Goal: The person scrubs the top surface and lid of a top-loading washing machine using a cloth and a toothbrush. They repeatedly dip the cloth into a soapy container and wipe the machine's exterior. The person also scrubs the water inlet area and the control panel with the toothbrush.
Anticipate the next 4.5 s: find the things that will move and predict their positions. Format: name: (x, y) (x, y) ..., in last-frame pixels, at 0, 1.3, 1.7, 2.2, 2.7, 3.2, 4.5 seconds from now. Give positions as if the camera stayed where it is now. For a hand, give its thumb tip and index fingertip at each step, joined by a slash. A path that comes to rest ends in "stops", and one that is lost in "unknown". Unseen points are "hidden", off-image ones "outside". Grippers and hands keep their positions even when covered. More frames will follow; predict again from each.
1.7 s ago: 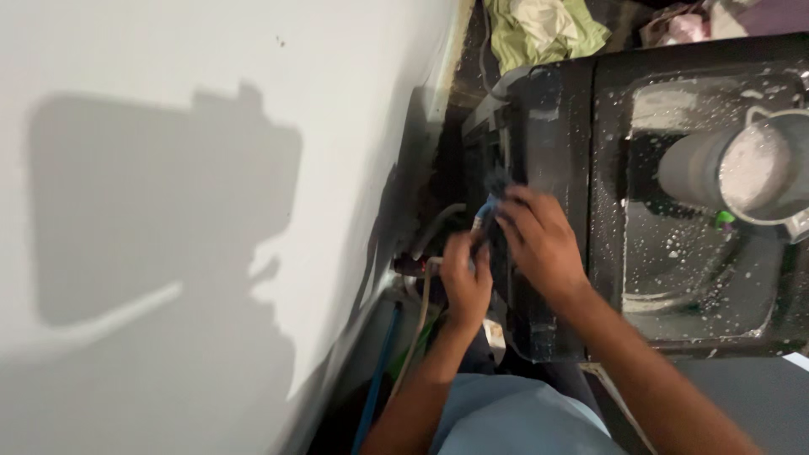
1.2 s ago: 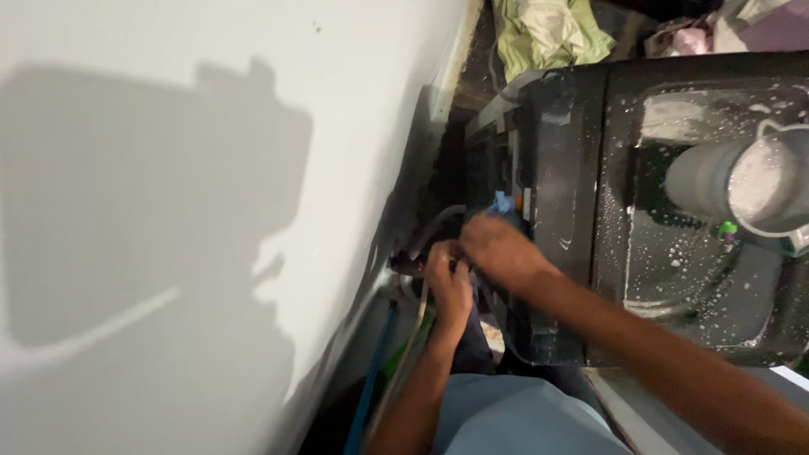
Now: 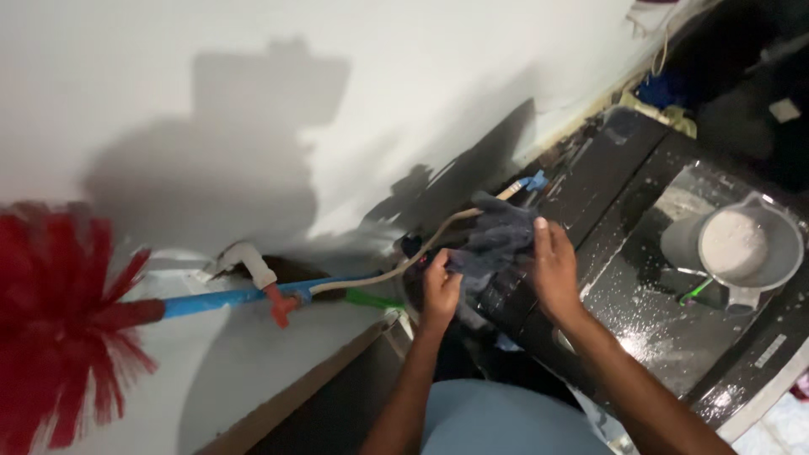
dark grey-blue cleaning cloth: (496, 238) (523, 185) (530, 182) (519, 184) (509, 208) (510, 198) (519, 185)
left hand: (463, 269)/(466, 256) (504, 213)/(497, 197) (480, 218)/(479, 211) (467, 217)/(467, 213) (470, 217)/(470, 213) (482, 210)/(484, 197) (495, 203)/(496, 194)
right hand: (542, 222)/(524, 227) (518, 189)/(516, 182) (499, 205)/(490, 198) (511, 191)/(504, 186) (500, 212)/(488, 204) (506, 200)/(496, 193) (536, 185)/(529, 160)

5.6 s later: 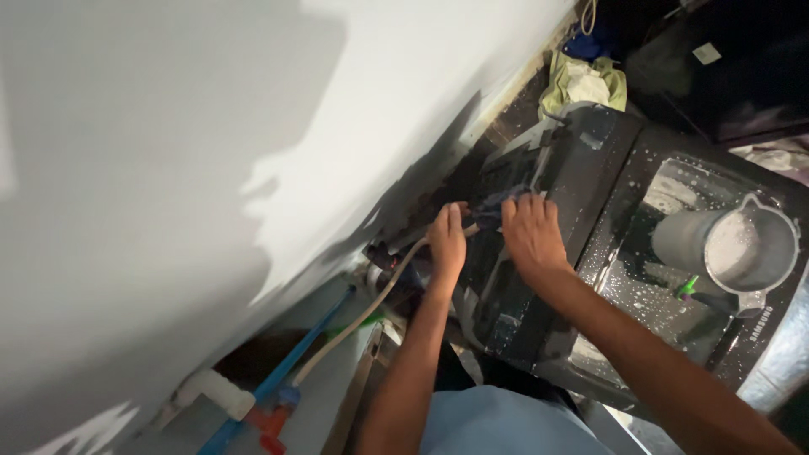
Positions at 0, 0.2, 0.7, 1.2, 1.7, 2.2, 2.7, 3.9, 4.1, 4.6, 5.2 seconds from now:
dark grey-blue cleaning cloth: (501, 207) (501, 246) (501, 201) (493, 260) (472, 327) (475, 330) (481, 312) (558, 318) (540, 329) (558, 299) (757, 244)
left hand: (454, 205)/(464, 205) (449, 219)/(460, 218) (459, 250)/(468, 246) (472, 291)/(474, 289) (451, 307)/(449, 308) (449, 318)/(447, 318) (469, 317)/(458, 310) (573, 373)/(562, 346) (576, 372)/(561, 352) (564, 347)/(561, 330) (604, 279)/(608, 237)
right hand: (512, 222)/(515, 207) (508, 266)/(500, 247) (512, 213)/(520, 198) (509, 271)/(507, 250) (488, 339)/(481, 318) (491, 335)/(485, 312) (501, 312)/(496, 292) (577, 330)/(573, 298) (569, 338)/(565, 310) (572, 274)/(572, 261) (781, 255)/(797, 238)

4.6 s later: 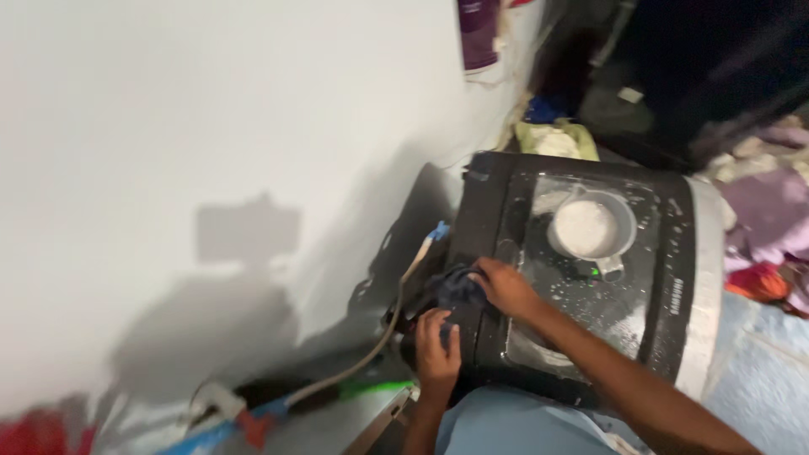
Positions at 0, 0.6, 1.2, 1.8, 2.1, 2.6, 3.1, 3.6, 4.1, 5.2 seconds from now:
dark grey-blue cleaning cloth: (455, 294) (569, 219) (567, 227) (570, 222) (565, 221) (588, 213) (598, 211) (602, 209) (593, 209) (595, 216)
left hand: (454, 327)/(447, 313) (491, 274)/(486, 241) (494, 271)/(489, 237) (495, 268)/(490, 235) (494, 266)/(489, 235) (494, 268)/(490, 235) (590, 202)/(598, 169) (608, 198)/(618, 183) (585, 213)/(602, 190) (576, 220)/(598, 195)
right hand: (473, 277)/(476, 268) (585, 223)/(593, 209) (582, 234)/(582, 213) (599, 217)/(604, 213) (561, 220)/(589, 208) (612, 229)/(620, 196) (612, 232)/(621, 199) (580, 242)/(630, 194) (586, 233)/(606, 195) (603, 234)/(614, 225)

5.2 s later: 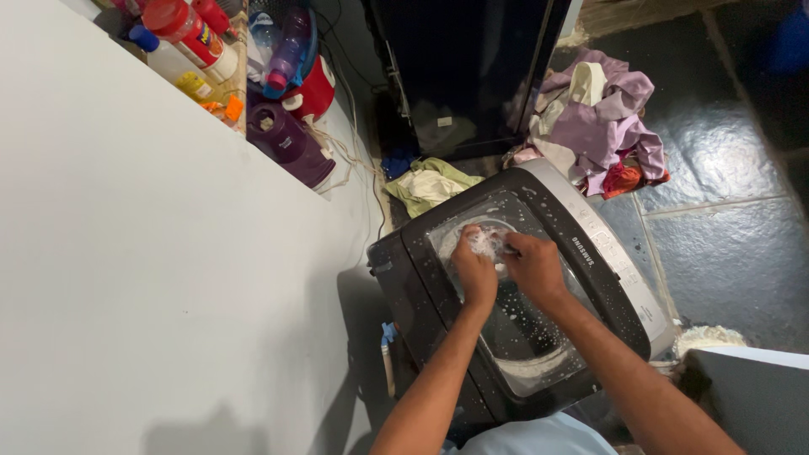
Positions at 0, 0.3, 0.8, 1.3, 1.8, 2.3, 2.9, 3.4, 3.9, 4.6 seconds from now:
dark grey-blue cleaning cloth: (489, 244) (489, 242) (491, 242) (493, 238) (491, 244) (481, 290) (429, 340) (417, 340) (395, 328) (385, 289)
left hand: (479, 255)/(478, 227) (482, 232)/(487, 228) (482, 251)/(485, 226) (479, 246)/(478, 219) (478, 240)/(482, 221) (460, 282)/(456, 270) (425, 351)/(415, 340) (414, 357)/(405, 341) (374, 338)/(372, 336) (382, 298)/(367, 291)
right hand: (504, 253)/(506, 242) (501, 249)/(497, 237) (509, 254)/(502, 238) (494, 253)/(494, 218) (505, 263)/(504, 237) (491, 309)/(485, 272) (431, 360)/(432, 339) (421, 351)/(426, 330) (414, 314)/(416, 309) (394, 285)/(396, 278)

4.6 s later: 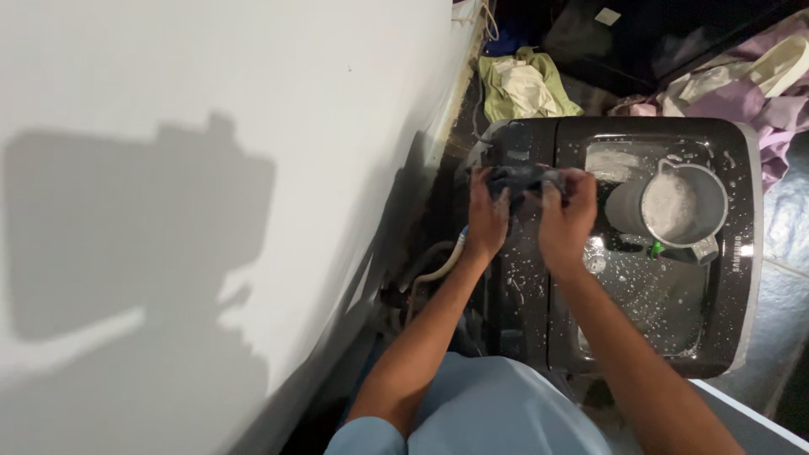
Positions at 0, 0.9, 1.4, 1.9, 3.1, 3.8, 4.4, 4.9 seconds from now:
dark grey-blue cleaning cloth: (521, 181) (485, 167) (464, 167) (471, 145) (478, 183) (490, 190) (501, 173) (500, 161)
left hand: (501, 187)/(487, 170) (486, 167)/(477, 153) (456, 165)/(456, 148) (486, 159)/(479, 143) (495, 204)/(494, 186) (495, 207)/(493, 180) (464, 192)/(489, 165) (481, 179)/(490, 157)
right hand: (548, 183)/(556, 177) (536, 227)/(536, 213) (540, 237)/(538, 222) (554, 251)/(554, 237) (531, 240)/(534, 218) (502, 216)/(501, 189) (498, 188)/(497, 172) (495, 175)/(491, 157)

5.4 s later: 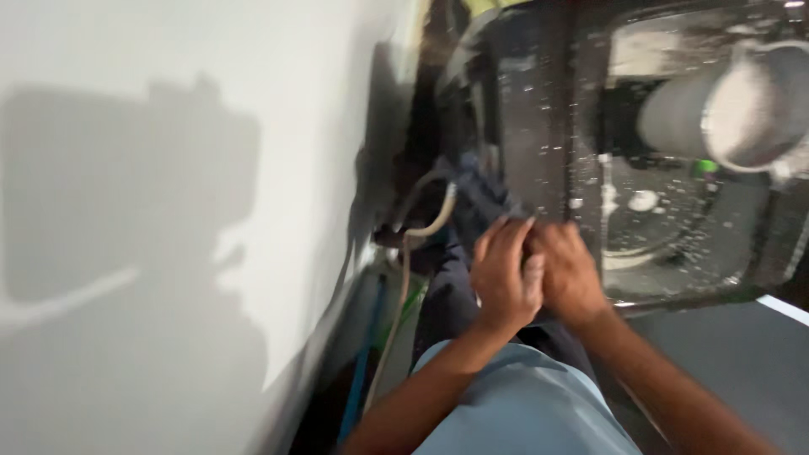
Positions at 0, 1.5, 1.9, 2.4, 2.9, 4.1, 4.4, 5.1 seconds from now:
dark grey-blue cleaning cloth: (487, 205) (577, 187) (584, 107) (599, 209) (610, 233) stops
left hand: (541, 252)/(528, 219) outside outside outside outside (789, 282)/(776, 274) (777, 290)/(774, 283) (778, 316)/outside
right hand: (533, 259)/(526, 234) outside outside outside (755, 270)/(733, 251) outside outside outside

